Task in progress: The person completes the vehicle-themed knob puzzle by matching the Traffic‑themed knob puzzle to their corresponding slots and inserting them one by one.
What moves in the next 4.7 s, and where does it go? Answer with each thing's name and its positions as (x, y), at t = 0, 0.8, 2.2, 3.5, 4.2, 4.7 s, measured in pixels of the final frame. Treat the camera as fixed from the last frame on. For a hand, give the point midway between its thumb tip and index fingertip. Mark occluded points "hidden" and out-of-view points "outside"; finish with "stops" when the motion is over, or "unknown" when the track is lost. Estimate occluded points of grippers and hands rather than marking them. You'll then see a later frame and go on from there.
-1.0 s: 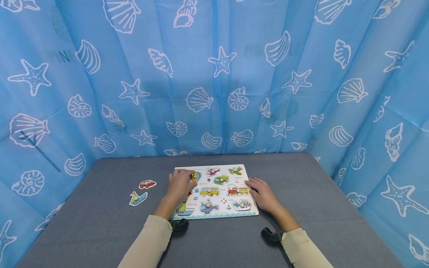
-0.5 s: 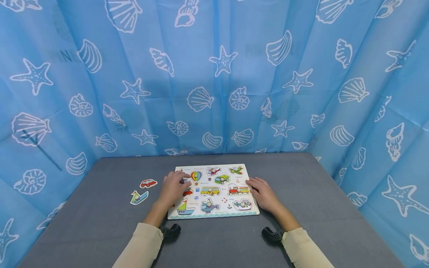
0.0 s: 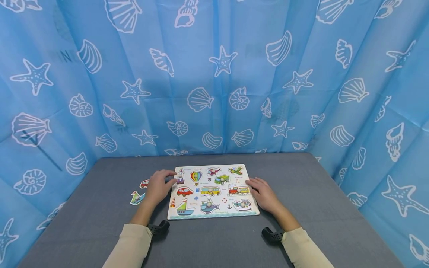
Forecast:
red car puzzle piece: (145, 184) hidden (149, 184) (165, 184) (181, 190) (183, 192)
left hand: (181, 177) (162, 178) (151, 183) (168, 183) (183, 188) (188, 191)

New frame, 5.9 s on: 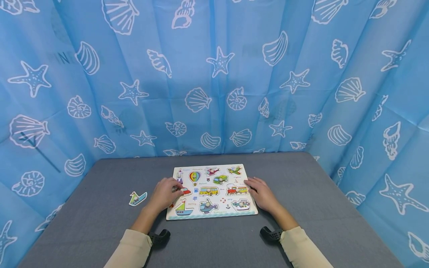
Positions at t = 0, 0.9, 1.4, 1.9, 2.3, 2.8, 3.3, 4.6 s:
sailboat puzzle piece: (137, 199) (137, 199) (137, 199) (137, 199) (138, 199) (139, 198) (139, 198) (153, 196)
left hand: (188, 191) (179, 189) (163, 190) (149, 194) (142, 198) (141, 199) (140, 200) (155, 196)

